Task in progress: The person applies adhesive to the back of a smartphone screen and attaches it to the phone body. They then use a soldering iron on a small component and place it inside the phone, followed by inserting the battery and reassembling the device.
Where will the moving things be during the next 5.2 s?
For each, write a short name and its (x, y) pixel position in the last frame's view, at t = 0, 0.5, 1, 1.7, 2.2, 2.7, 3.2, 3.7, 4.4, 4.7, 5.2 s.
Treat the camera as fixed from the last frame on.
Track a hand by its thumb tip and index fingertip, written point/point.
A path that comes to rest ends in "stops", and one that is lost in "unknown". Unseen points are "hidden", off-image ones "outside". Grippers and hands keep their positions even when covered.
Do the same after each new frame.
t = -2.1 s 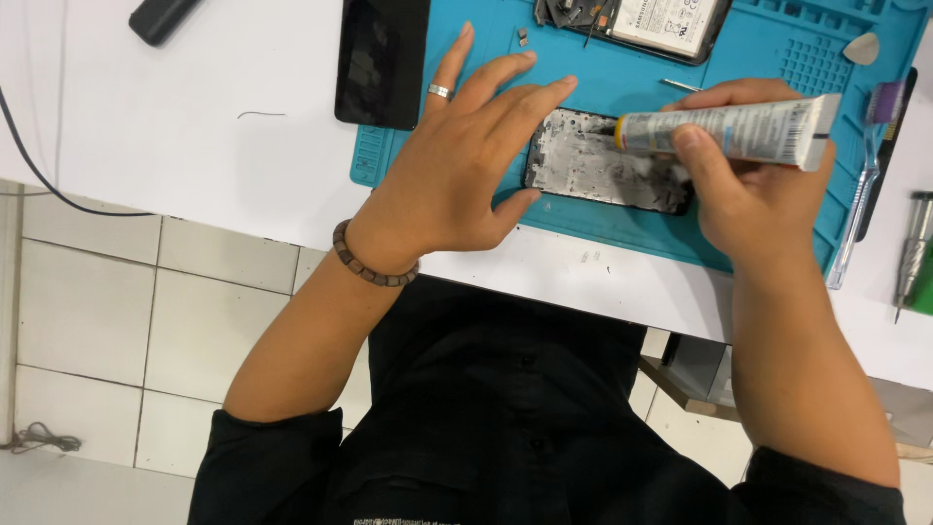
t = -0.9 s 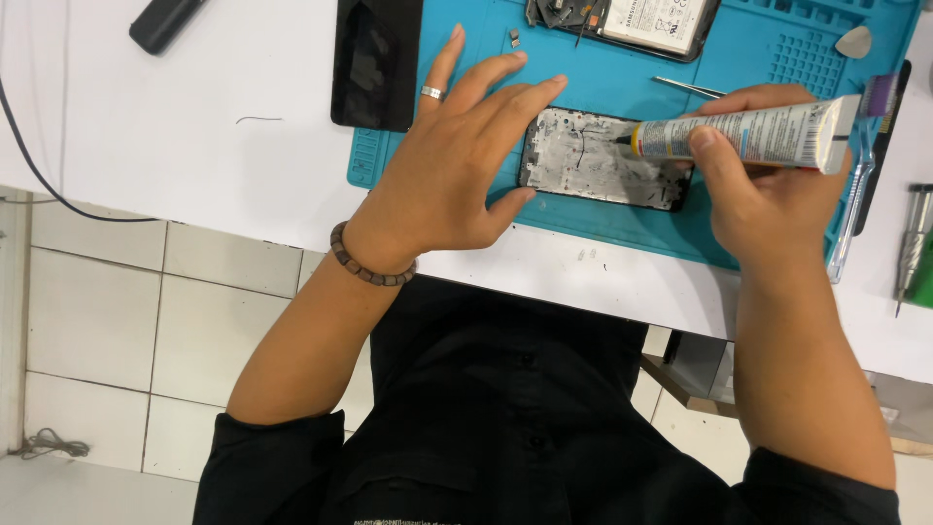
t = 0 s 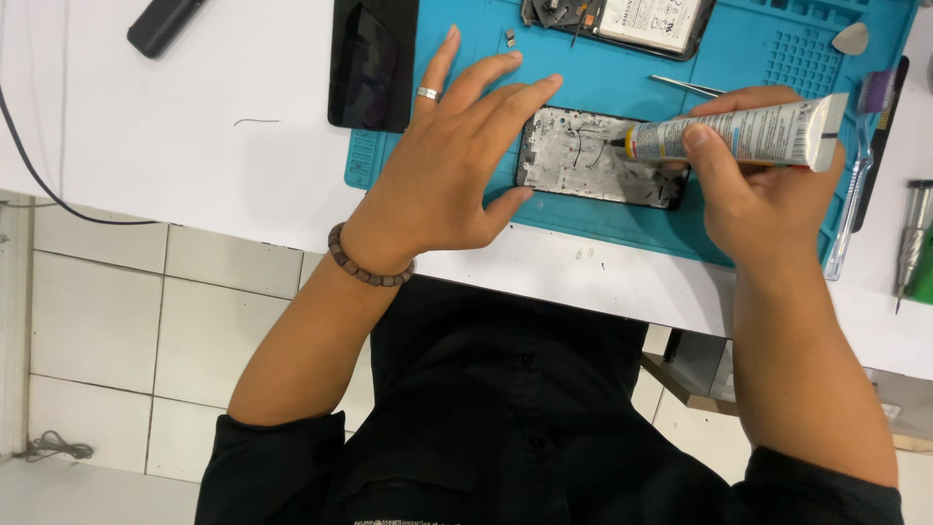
T-7000 glue tube: (732, 136) (749, 145) (767, 133) (751, 147) (791, 130) (781, 137) (831, 94) (689, 106) (769, 118) (722, 140) (862, 130)
right hand: (695, 126)/(711, 119) (709, 129)/(722, 129) (731, 119)/(739, 120) (715, 137)/(718, 134) (754, 113)/(765, 113) (742, 122)/(748, 125) (808, 80)/(827, 58) (640, 110)/(654, 93) (714, 120)/(729, 104) (678, 139)/(688, 127) (883, 132)/(862, 109)

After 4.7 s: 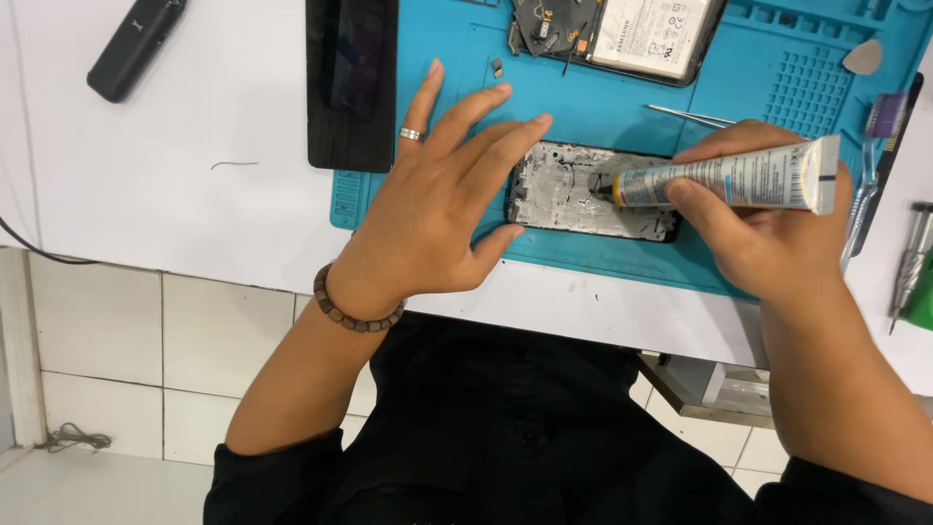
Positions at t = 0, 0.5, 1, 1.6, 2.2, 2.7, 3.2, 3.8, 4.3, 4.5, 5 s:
T-7000 glue tube: (722, 179) (870, 169) outside (897, 262) (792, 243) (732, 274) (736, 280) (737, 283) (720, 278) (714, 277) (707, 285)
phone mid-frame with metal plate: (592, 191) (601, 193) (631, 200) (637, 179) stops
small white glue cap: hidden hidden hidden hidden (509, 198) (659, 255) (669, 265) (670, 268) (651, 262) (647, 262) (678, 283)
left hand: (526, 223)/(545, 126) (528, 228)/(548, 130) (561, 238)/(592, 143) (546, 178)/(620, 96) (504, 199)/(501, 196) (645, 255)/(656, 242) (656, 264)/(660, 252) (660, 264)/(656, 254) (645, 256)/(625, 251) (645, 262)/(612, 265) (676, 285)/(600, 281)
right hand: (675, 175)/(686, 164) (891, 175)/(871, 144) outside (865, 310)/(889, 211) (764, 270)/(771, 199) (671, 289)/(695, 221) (671, 293)/(697, 226) (676, 296)/(709, 233) (672, 278)/(696, 230) (679, 262)/(696, 230) (663, 290)/(685, 234)

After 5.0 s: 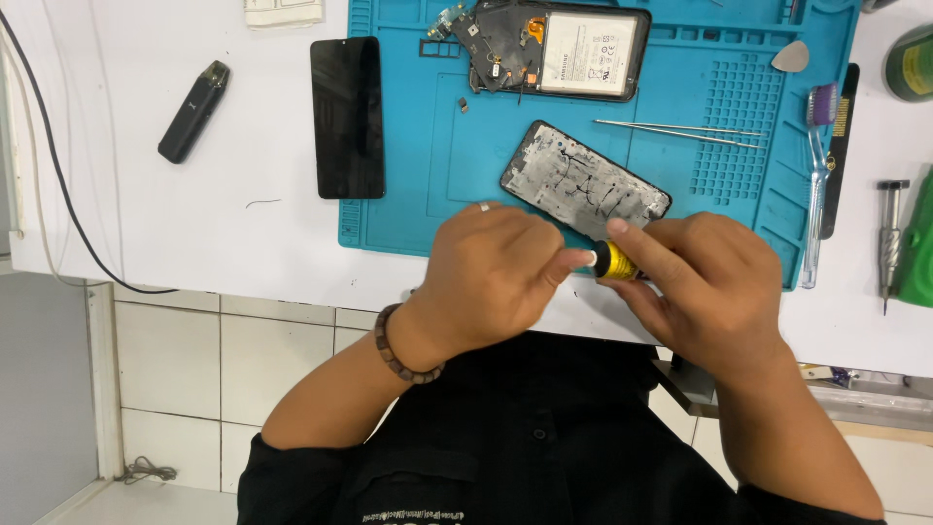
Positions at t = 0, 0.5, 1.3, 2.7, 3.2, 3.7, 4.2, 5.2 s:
T-7000 glue tube: (622, 261) (777, 55) (746, 53) stops
phone mid-frame with metal plate: (585, 182) (585, 182) (585, 182) (580, 201) (573, 195) (591, 198) (573, 183) (566, 181)
black phone screen with flex cable: (347, 118) (349, 112) (449, 115) (827, 205) (765, 210) (766, 235) (739, 208) (687, 213)
small white glue cap: (589, 258) (706, 14) (674, 11) (674, 11) (674, 11) hidden hidden hidden
left hand: (584, 259)/(537, 266) (390, 125)/(290, 65) (392, 151)/(452, 83) (520, 222)/(577, 138) (564, 245)/(567, 115) (594, 259)/(590, 115) (572, 246)/(565, 114) (566, 245)/(558, 113)
right hand: (605, 275)/(613, 224) (748, 75)/(783, 13) (691, 128)/(709, 60) (852, 268)/(805, 178) (740, 272)/(782, 177) (737, 300)/(786, 203) (717, 289)/(765, 186) (677, 286)/(720, 183)

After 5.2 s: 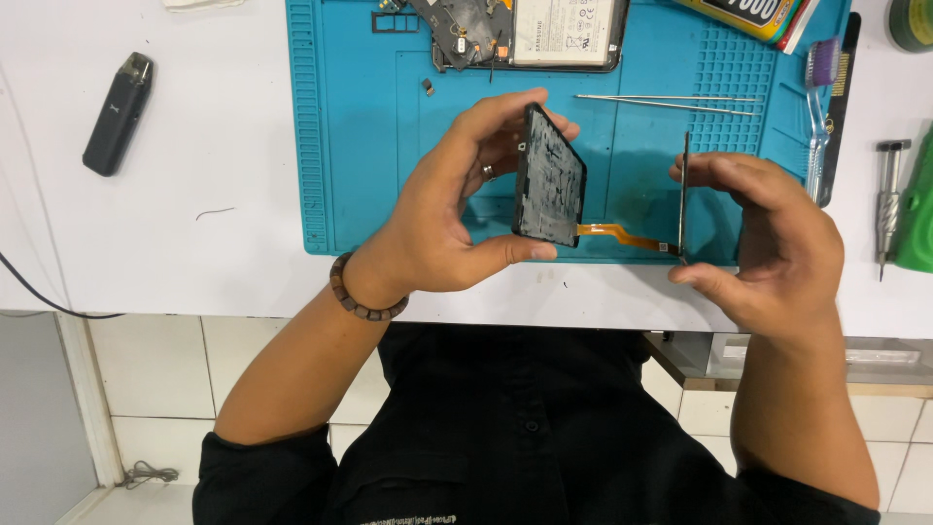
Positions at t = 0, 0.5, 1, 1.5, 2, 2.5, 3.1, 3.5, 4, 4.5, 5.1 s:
black phone screen with flex cable: (684, 198) (647, 209) (641, 202) (632, 198) (619, 169) (584, 166) (571, 169) (565, 169) (558, 172) (550, 174) (558, 186)
left hand: (555, 253)/(538, 102) (559, 254)/(537, 105) (554, 257)/(532, 110) (533, 258)/(510, 97) (555, 253)/(518, 95) (556, 255)/(520, 99) (558, 252)/(523, 97) (555, 252)/(525, 102) (559, 252)/(536, 108) (561, 252)/(539, 112) (560, 268)/(552, 180)
right hand: (675, 280)/(720, 165) (638, 288)/(682, 169) (616, 277)/(667, 153) (617, 279)/(671, 145) (607, 266)/(645, 144) (583, 267)/(618, 140) (574, 267)/(605, 144) (566, 269)/(589, 148) (564, 260)/(583, 160) (557, 257)/(572, 169) (551, 239)/(580, 176)

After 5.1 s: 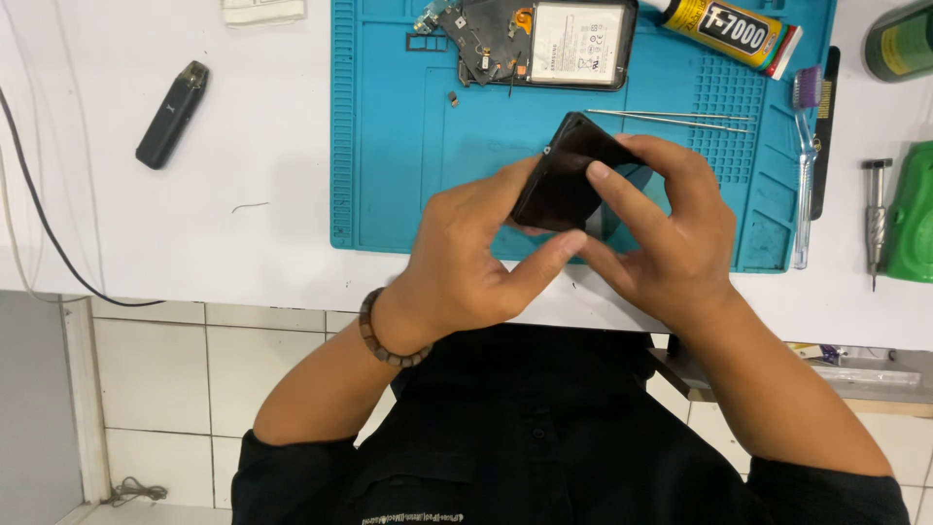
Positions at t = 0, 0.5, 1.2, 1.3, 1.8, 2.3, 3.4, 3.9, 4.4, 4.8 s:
phone mid-frame with metal plate: (571, 172) (568, 175) (554, 177) (554, 176) (556, 166) (559, 170) (597, 239) (555, 209) (563, 199) (569, 194)
black phone screen with flex cable: (576, 174) (568, 173) (554, 176) (554, 175) (556, 166) (559, 170) (596, 251) (555, 209) (563, 199) (569, 194)
left hand: (577, 241)/(571, 164) (487, 191)/(494, 212) (479, 186)/(489, 156) (478, 184)/(492, 160) (488, 181)/(500, 154) (490, 180)/(497, 169) (527, 249)/(521, 234) (512, 194)/(495, 196) (532, 211)/(517, 169) (540, 203)/(520, 165)
right hand: (566, 228)/(595, 167) (653, 236)/(679, 161) (635, 228)/(637, 217) (633, 229)/(636, 222) (636, 217)/(635, 202) (625, 228)/(635, 221) (670, 237)/(653, 230) (644, 204)/(641, 185) (640, 213)/(639, 183) (636, 223)/(656, 195)

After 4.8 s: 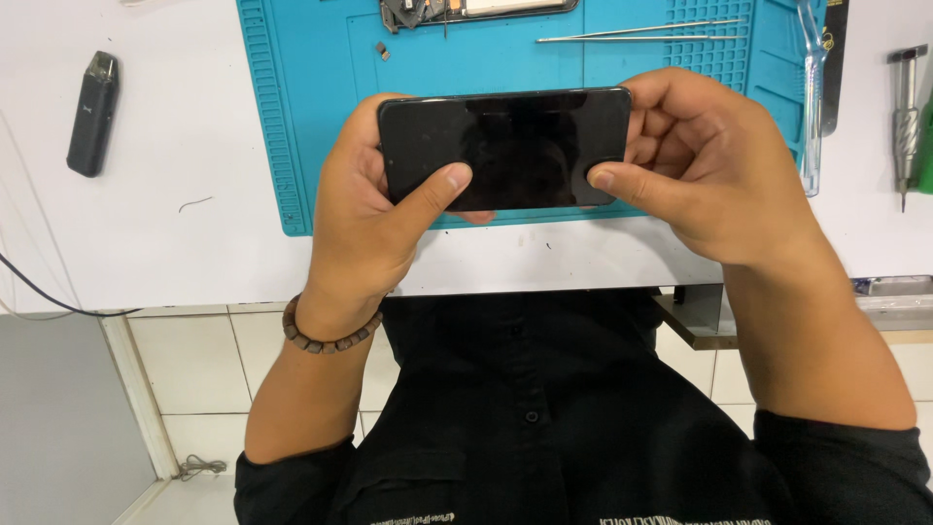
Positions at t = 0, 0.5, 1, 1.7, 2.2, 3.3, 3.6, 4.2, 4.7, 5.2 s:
phone mid-frame with metal plate: (504, 150) (501, 153) (507, 159) (517, 200) (522, 161) (424, 138) (424, 131) (356, 130) (397, 119) (428, 119)
black phone screen with flex cable: (504, 150) (501, 153) (507, 159) (517, 205) (522, 161) (424, 138) (424, 131) (356, 130) (397, 119) (428, 119)
left hand: (465, 168)/(440, 124) (471, 181)/(436, 119) (441, 163)/(433, 136) (434, 212)/(437, 202) (413, 216)/(365, 87) (418, 160)/(369, 101) (411, 166)/(366, 115) (341, 132)/(308, 88) (385, 150)/(341, 103) (422, 152)/(381, 103)
right hand: (591, 174)/(610, 137) (589, 170)/(595, 127) (593, 175)/(617, 136) (612, 192)/(614, 179) (667, 202)/(635, 196) (551, 215)/(585, 98) (522, 226)/(548, 84) (548, 105)/(563, 126) (484, 221)/(489, 57) (478, 211)/(484, 81)

